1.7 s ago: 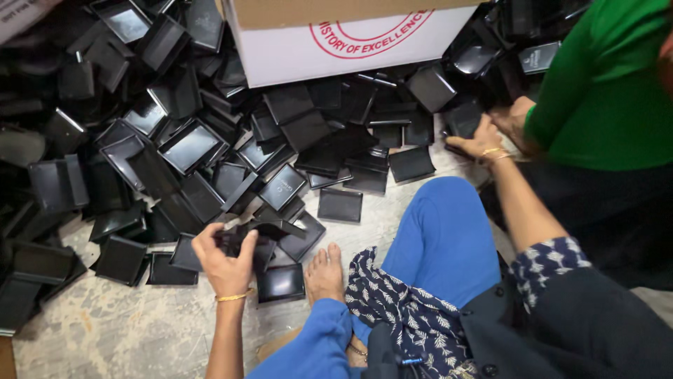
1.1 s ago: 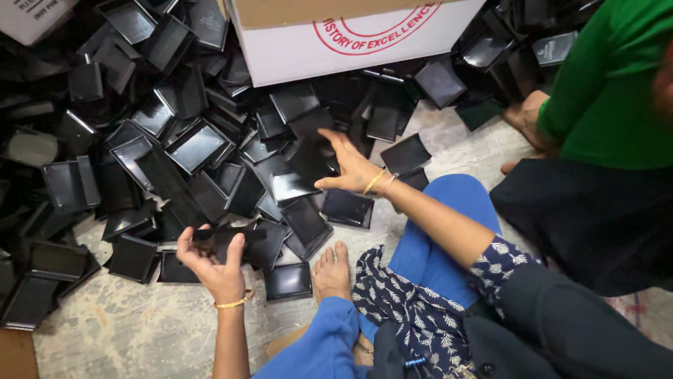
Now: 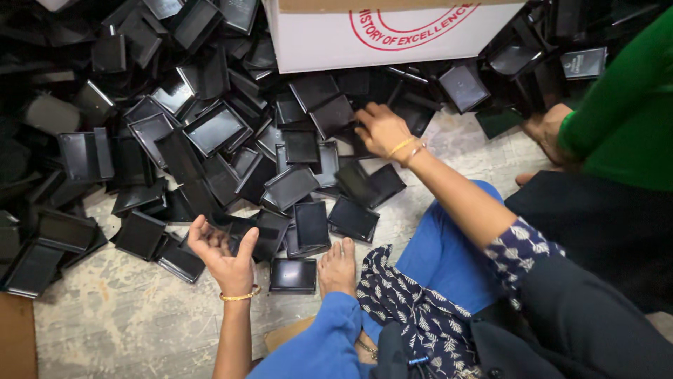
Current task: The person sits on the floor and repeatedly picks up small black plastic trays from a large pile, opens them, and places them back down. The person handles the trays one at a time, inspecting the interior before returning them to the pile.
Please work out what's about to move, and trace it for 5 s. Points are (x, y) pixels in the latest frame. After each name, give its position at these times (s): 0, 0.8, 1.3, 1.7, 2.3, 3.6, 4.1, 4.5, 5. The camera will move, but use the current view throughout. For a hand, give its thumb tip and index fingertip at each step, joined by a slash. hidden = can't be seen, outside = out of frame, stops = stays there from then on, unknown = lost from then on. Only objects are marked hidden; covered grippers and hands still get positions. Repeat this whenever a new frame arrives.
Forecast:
black plastic tray: (231, 232) (234, 233) (252, 228) (339, 246) (318, 226) (320, 232) (324, 226) (328, 224) hidden
black ribbed plastic tray: hidden (391, 118) (355, 203) (323, 202) (324, 215) (325, 226) (328, 223) (330, 222) hidden
left hand: (256, 233)/(202, 218) (259, 235)/(213, 219) (276, 236)/(232, 211) (355, 263)/(335, 220) (327, 250)/(304, 216) (328, 247)/(313, 221) (332, 247)/(316, 221) (312, 241)/(297, 221) (304, 249)/(287, 231)
right hand: (359, 138)/(360, 121) (369, 151)/(371, 140) (369, 175)/(364, 168) (346, 198)/(337, 199) (327, 222)/(334, 201) (347, 233)/(336, 206) (350, 220)/(341, 184) (350, 213)/(338, 198) (365, 102)/(378, 53)

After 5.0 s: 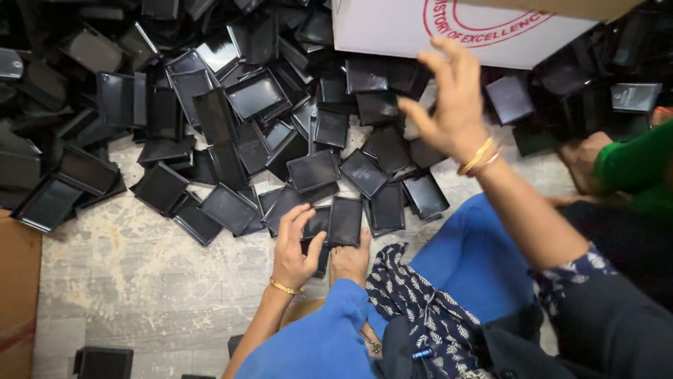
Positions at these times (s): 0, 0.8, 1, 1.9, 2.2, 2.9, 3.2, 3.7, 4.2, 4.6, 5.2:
white cardboard box with red stamp: (457, 31) (453, 21) stops
black plastic lid with logo: hidden hidden (289, 213) (276, 188) (294, 216) (308, 207) (310, 206) (307, 209) (309, 209) (312, 212) (298, 204)
left hand: (321, 233)/(308, 211) (308, 255)/(297, 228) (322, 280)/(320, 236) (304, 244)/(295, 205) (301, 234)/(289, 197) (303, 228)/(284, 207) (305, 227)/(286, 207) (303, 233)/(283, 213) (305, 233)/(285, 213) (307, 236)/(287, 216) (297, 229)/(274, 212)

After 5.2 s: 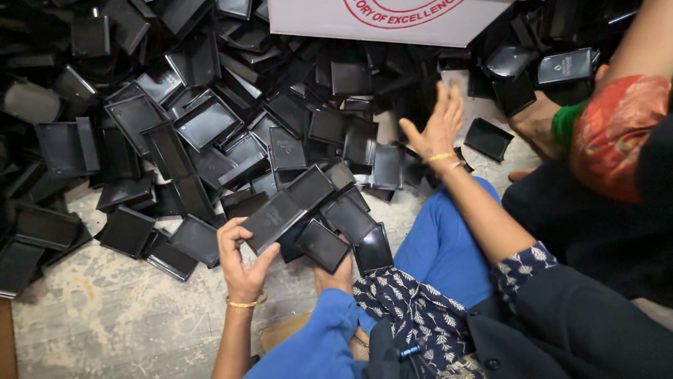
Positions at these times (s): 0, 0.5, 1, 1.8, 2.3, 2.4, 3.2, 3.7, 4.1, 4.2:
black plastic lid with logo: (272, 221) (262, 217) (261, 215) (275, 225) (313, 249) (304, 246) hidden hidden hidden hidden
glossy black plastic case: hidden hidden hidden hidden (246, 368) (246, 368) (246, 368) (246, 368) (236, 344) (209, 340)
left hand: (276, 246)/(249, 233) (269, 242)/(239, 233) (269, 239)/(239, 232) (301, 227)/(270, 205) (307, 230)/(307, 228) (276, 225)/(279, 224) outside (240, 339)/(194, 344) (254, 329)/(217, 314) (224, 318)/(190, 314)
right hand: (402, 123)/(434, 86) (364, 227)/(353, 226) (375, 165)/(369, 147) (379, 153)/(379, 158) (353, 214)/(351, 198) (361, 238)/(354, 214) (368, 198)/(360, 183) (362, 208)/(353, 190) (362, 198)/(350, 177) (365, 199)/(355, 176)

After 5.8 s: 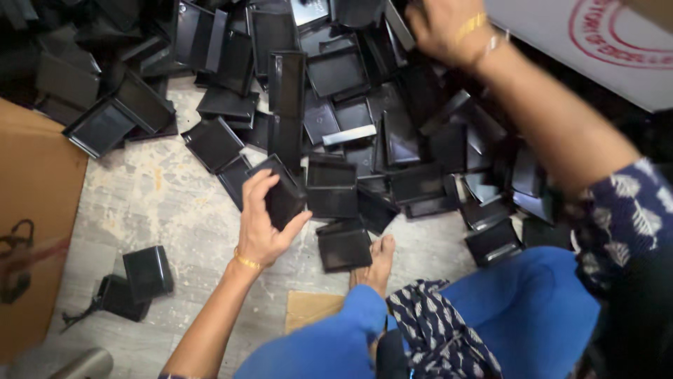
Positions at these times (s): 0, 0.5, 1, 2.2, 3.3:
black plastic tray: (280, 193) (276, 190) (298, 171) (454, 225) hidden
left hand: (308, 215)/(273, 176) (285, 216)/(265, 175) (315, 188)/(296, 144) (451, 263)/(470, 227) (396, 206)/(393, 178)

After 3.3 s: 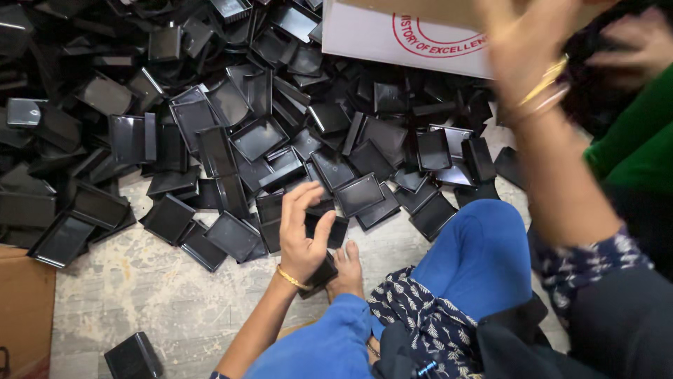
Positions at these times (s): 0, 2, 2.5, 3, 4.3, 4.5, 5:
black plastic tray: hidden (239, 244) (255, 230) (347, 227) hidden hidden hidden
black plastic tray: hidden hidden hidden hidden hidden (347, 152) (347, 216)
left hand: (331, 213)/(318, 190) (232, 264)/(236, 247) (258, 247)/(250, 223) (345, 257)/(338, 218) (308, 228)/(296, 208) (305, 232)/(296, 216) (351, 252)/(331, 215)

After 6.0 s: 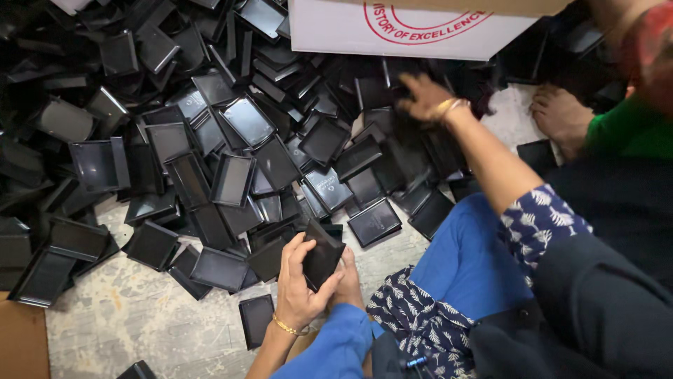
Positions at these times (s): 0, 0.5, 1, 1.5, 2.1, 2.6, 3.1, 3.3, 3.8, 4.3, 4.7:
black plastic tray: (321, 253) (323, 253) (315, 253) (315, 255) (300, 265) (265, 269) (257, 270) (205, 278) (165, 210) (247, 299) (161, 238)
shallow black plastic tray: (258, 320) (258, 320) (258, 320) (258, 320) (258, 320) (258, 320) (258, 320) (258, 320) (258, 320) (281, 304) hidden
left hand: (340, 275)/(309, 242) (342, 275)/(309, 240) (336, 276)/(304, 242) (336, 275)/(303, 242) (323, 278)/(285, 249) (300, 285)/(249, 268) (291, 282)/(237, 270) (225, 273)/(190, 280) (163, 211)/(151, 213) (236, 287)/(239, 285) (162, 243)/(148, 243)
right hand: (398, 109)/(403, 71) (391, 193)/(392, 159) (441, 121)/(439, 102) (362, 228)/(348, 191) (405, 139)/(390, 122) (322, 267)/(294, 265) (399, 125)/(378, 87) (378, 171)/(361, 131) (416, 215)/(411, 176) (389, 232)/(377, 197) (385, 232)/(376, 199)

